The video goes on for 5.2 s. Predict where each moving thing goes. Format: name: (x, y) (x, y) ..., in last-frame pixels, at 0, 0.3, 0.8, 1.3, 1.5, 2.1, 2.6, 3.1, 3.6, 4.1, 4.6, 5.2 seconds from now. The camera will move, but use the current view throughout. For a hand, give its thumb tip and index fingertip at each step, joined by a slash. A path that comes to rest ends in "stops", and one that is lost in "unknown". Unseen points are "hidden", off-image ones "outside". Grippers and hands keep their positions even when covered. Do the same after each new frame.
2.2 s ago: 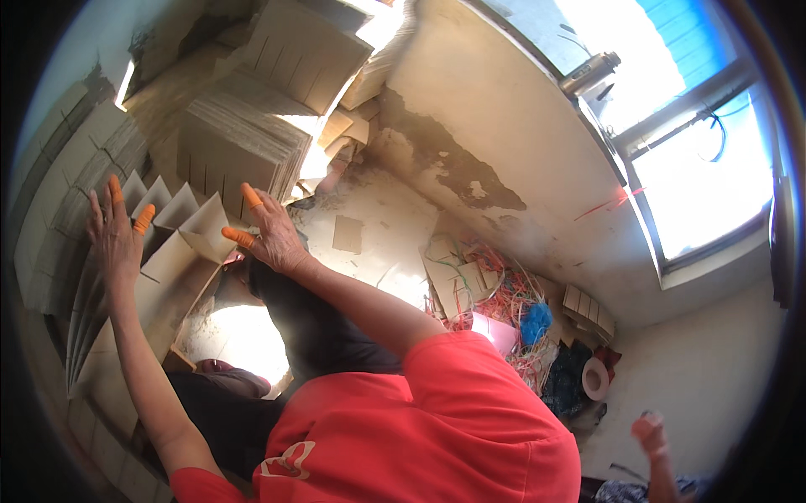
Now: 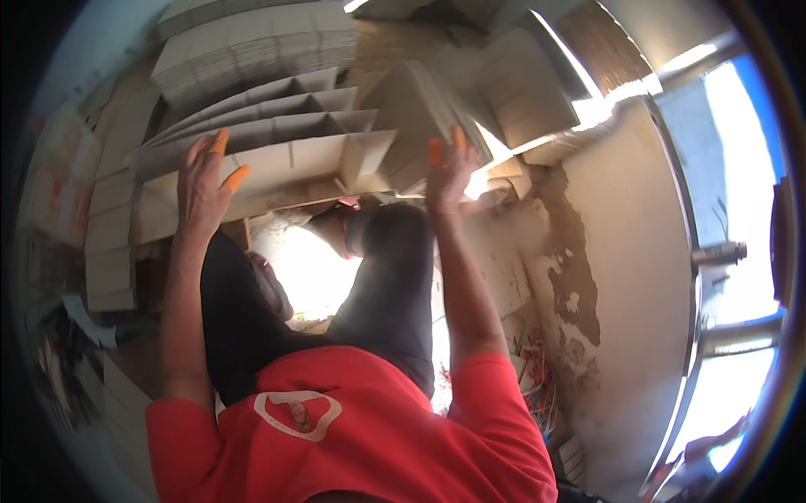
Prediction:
cardboard divider grid: (277, 141) (249, 148) (244, 153) (233, 151) (230, 149) (224, 154) (227, 153) (231, 151) (232, 149) (232, 152) (233, 149) (231, 156)
short slotted cardboard sheet: hidden hidden (412, 65) (292, 77) (273, 85) (265, 91) (261, 91) (257, 88) (246, 87) (239, 93) (232, 115) (233, 116)
left hand: (231, 170)/(216, 134) (236, 180)/(231, 150) (240, 176)/(240, 164) (243, 171)/(241, 162) (243, 170)/(240, 160) (218, 140)/(218, 131) (221, 150)/(222, 143) (217, 109)/(210, 106) (215, 107)/(209, 108) (215, 105)/(209, 104) (213, 104)/(214, 100) (239, 124)/(232, 109)
right hand: (421, 144)/(441, 127) (416, 142)/(435, 119) (455, 101)/(465, 95) (360, 84)/(371, 41) (339, 94)/(349, 52) (328, 104)/(341, 58) (323, 100)/(330, 56) (323, 89)/(329, 51) (312, 87)/(317, 51) (309, 88)/(307, 50) (292, 136)/(287, 91) (288, 128)/(275, 98)

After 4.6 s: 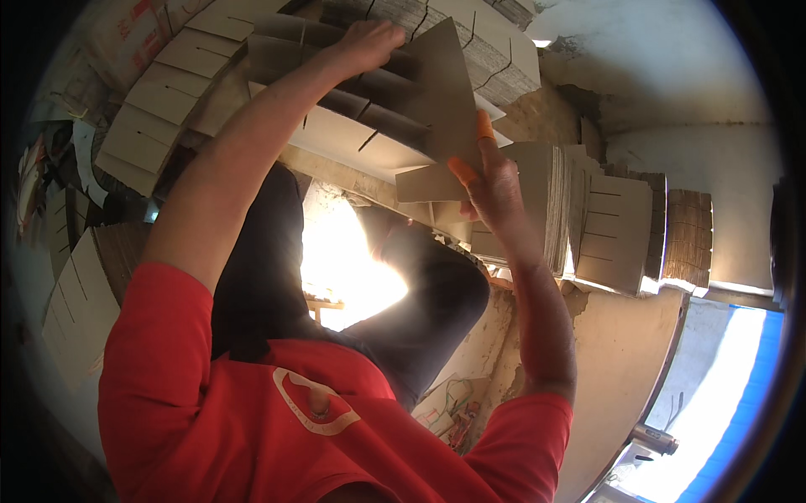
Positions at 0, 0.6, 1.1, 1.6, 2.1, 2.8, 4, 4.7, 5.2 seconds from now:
cardboard divider grid: (368, 106) (371, 119) (371, 101) (384, 107) (388, 122) (391, 120) (355, 91) (357, 84) (368, 100)
short slotted cardboard sheet: (441, 111) (443, 115) (441, 118) (448, 137) (445, 146) stops
short slotted cardboard sheet: hidden hidden hidden hidden hidden (562, 184) (437, 87) (417, 80) (398, 92)
left hand: (381, 48)/(386, 44) (404, 97)/(407, 76) (380, 142)/(380, 136) (394, 153)/(389, 148) (360, 110)/(359, 94) (356, 134)/(351, 105) (343, 132)/(345, 124) (348, 127)/(351, 121) (353, 126)/(355, 119)
right hand: (455, 162)/(477, 115) (460, 154)/(465, 113) (460, 162)/(470, 117) (435, 187)/(451, 132) (548, 210)/(572, 202) (580, 217)/(576, 218) (475, 120)/(497, 77) (453, 103)/(451, 79) (407, 124)/(408, 67)

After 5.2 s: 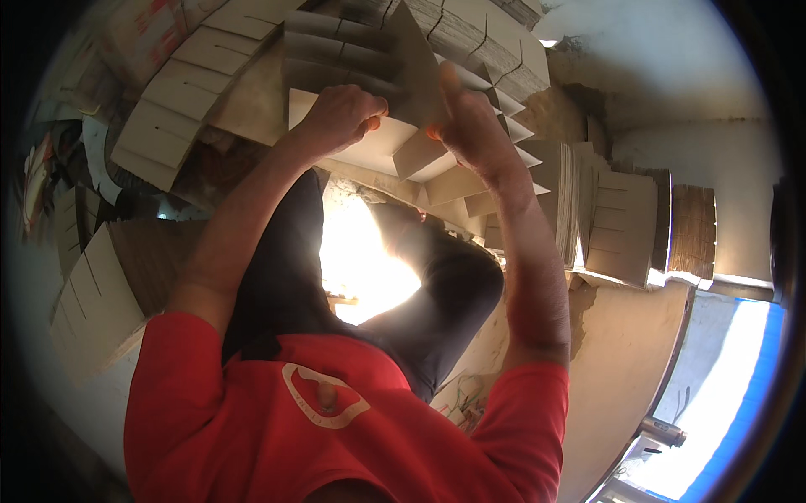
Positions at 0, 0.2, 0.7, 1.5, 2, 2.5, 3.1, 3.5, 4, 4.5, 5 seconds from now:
cardboard divider grid: (390, 98) (403, 106) (417, 124) (412, 120) (400, 112) (346, 106) (339, 104) (344, 101) (369, 110) (381, 115) (395, 108)
short slotted cardboard sheet: (421, 91) (410, 116) (400, 169) stops
short slotted cardboard sheet: hidden hidden hidden (593, 179) (590, 122) (416, 55) (393, 53) (358, 71) (353, 70) (355, 71) (354, 101)
left hand: (375, 123)/(378, 116) (373, 128)/(373, 120) (335, 124)/(347, 94) (311, 112)/(315, 83) (305, 116)/(309, 91) (318, 114)/(320, 104) (322, 113)/(323, 105) (321, 111)/(325, 104) (324, 107)/(327, 100) (326, 107)/(329, 99) (324, 119)/(337, 85)
right hand: (429, 122)/(430, 67) (407, 158)/(413, 110) (545, 219)/(563, 217) (605, 216)/(597, 223) (616, 181)/(614, 188) (481, 77)/(503, 48) (448, 66)/(473, 40) (390, 94)/(389, 61) (380, 93)/(380, 90) (380, 86)/(382, 74) (428, 70)/(465, 61)

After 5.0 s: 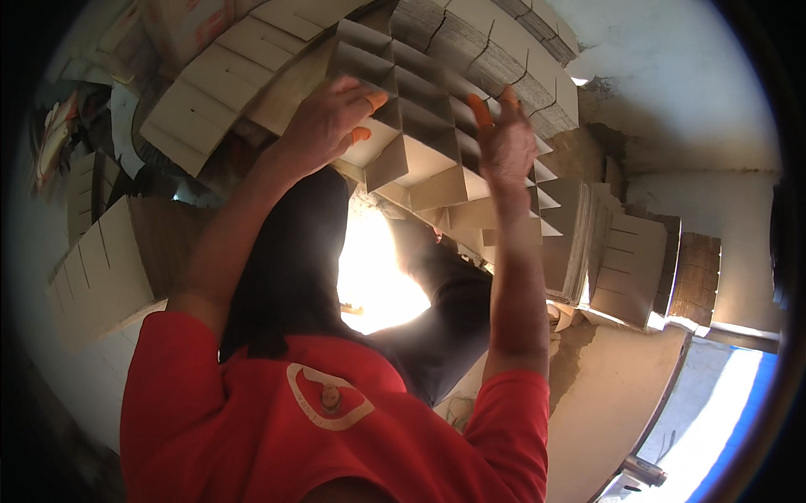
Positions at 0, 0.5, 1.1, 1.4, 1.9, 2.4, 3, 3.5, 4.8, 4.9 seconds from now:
cardboard divider grid: (435, 132) (425, 144) (287, 24) (280, 31) stops
short slotted cardboard sheet: hidden hidden hidden hidden (559, 213) (641, 183) (610, 158) (608, 163) (584, 143) (584, 142)
long slotted cardboard strip: hidden hidden hidden hidden (497, 37) (495, 34) (478, 34) (458, 49) (441, 146) (441, 143)
left hand: (364, 132)/(381, 101) (379, 109)/(395, 101) (291, 15)/(302, 3) (284, 62)/(284, 61) (305, 64)/(294, 60) (477, 62)/(488, 40) (512, 74)/(515, 72) (507, 78)/(517, 75) (529, 96)/(533, 77) (518, 75)/(523, 66)
right hand: (469, 99)/(504, 95) (439, 164)/(444, 152) (569, 225)/(589, 214) (548, 257)/(575, 249) (567, 244)/(572, 258) (617, 220)/(619, 218) (593, 190)/(591, 194) (584, 188)/(581, 191) (542, 177)/(540, 183) (543, 171)/(541, 179)

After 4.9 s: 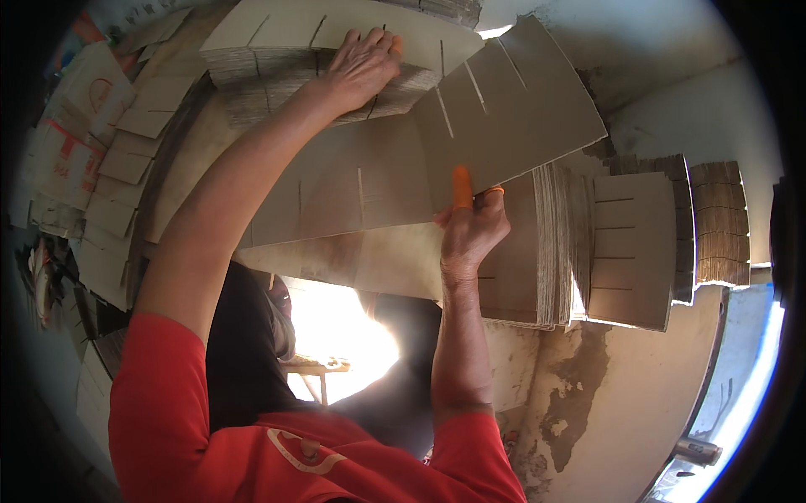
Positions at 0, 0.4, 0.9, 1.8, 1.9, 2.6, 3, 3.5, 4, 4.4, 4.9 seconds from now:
short slotted cardboard sheet: (506, 111) (510, 112) (523, 106) (498, 119) (498, 118) (499, 117) (492, 114) (488, 121) (481, 130) (480, 131) (487, 135)
long slotted cardboard strip: (338, 184) (338, 185) (344, 184) (343, 233) (343, 232) (344, 234) (343, 234) (347, 239) stops
long slotted cardboard strip: (343, 28) (342, 35) (334, 60) (349, 186) (349, 185) (347, 189) (348, 196) (356, 227) hidden hidden hidden
long slotted cardboard strip: hidden hidden hidden (344, 35) (344, 35) (335, 69) (325, 88) (318, 119) (354, 195) (351, 186) (356, 191)
long slotted cardboard strip: hidden hidden hidden hidden hidden hidden hidden (346, 36) (346, 36) (340, 45) (341, 63)
left hand: (390, 61)/(391, 48) (382, 66)/(385, 67) (390, 99)/(404, 89) (418, 125)/(411, 90) (417, 99)/(411, 70) (393, 112)/(404, 101) (387, 120)/(396, 110) (384, 167)/(399, 150) (415, 108)/(413, 71) (394, 63)/(398, 60) (406, 103)/(422, 90)
right hand: (460, 177)/(461, 188) (458, 185)/(465, 203) (465, 196)/(474, 206) (466, 184)/(467, 198) (465, 184)/(466, 198) (461, 179)/(466, 199) (458, 184)/(465, 198) (477, 182)/(482, 203) (474, 186)/(479, 206) (471, 186)/(481, 211) (471, 194)/(491, 171)

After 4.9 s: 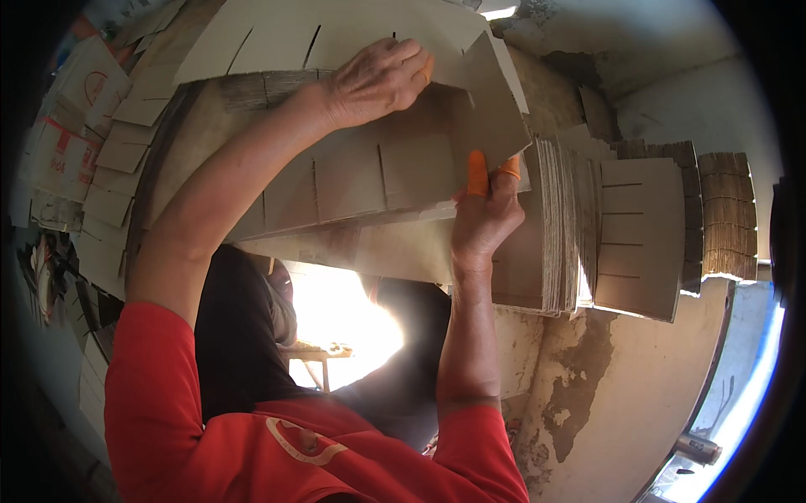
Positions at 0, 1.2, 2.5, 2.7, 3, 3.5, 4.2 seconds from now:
short slotted cardboard sheet: (489, 113) (443, 188) stops
long slotted cardboard strip: (350, 225) (273, 223) (328, 222) (322, 227) (316, 234) (308, 231) (300, 227)
long slotted cardboard strip: hidden (285, 188) (327, 181) (319, 183) (311, 192) (303, 189) (289, 184)
long slotted cardboard strip: (350, 170) (270, 173) (318, 148) (304, 152) (294, 162) (286, 156) (273, 152)
long slotted cardboard strip: (334, 40) (275, 141) (316, 116) (299, 120) (287, 126) (277, 122) (278, 116)
short slotted cardboard sheet: hidden hidden (525, 210) (577, 174) (516, 142) (409, 158) (377, 154)
left hand: (403, 80)/(420, 66) (249, 167)/(243, 154) (272, 170)/(281, 153) (275, 169)/(279, 145) (279, 180)/(278, 155) (257, 176)/(275, 163) (272, 114)/(268, 104)
right hand: (472, 174)/(493, 149) (477, 178)/(502, 146) (545, 253)/(565, 245) (583, 254)/(600, 247) (586, 241)/(613, 197) (506, 224)/(532, 167) (471, 222)/(496, 166)

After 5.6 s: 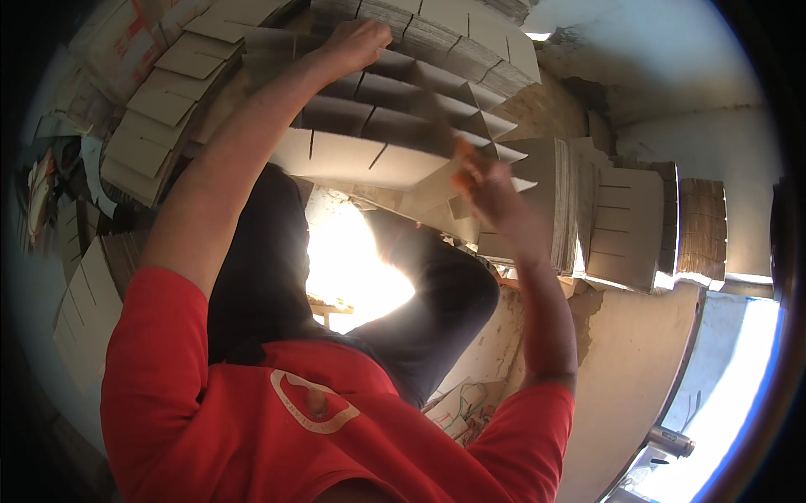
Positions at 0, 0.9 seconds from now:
long slotted cardboard strip: (368, 160) (384, 167)
long slotted cardboard strip: (370, 124) (389, 129)
long slotted cardboard strip: (375, 91) (392, 97)
left hand: (371, 49)/(365, 45) (311, 120)/(313, 100)
right hand: (457, 176)/(455, 147) (547, 220)/(564, 220)

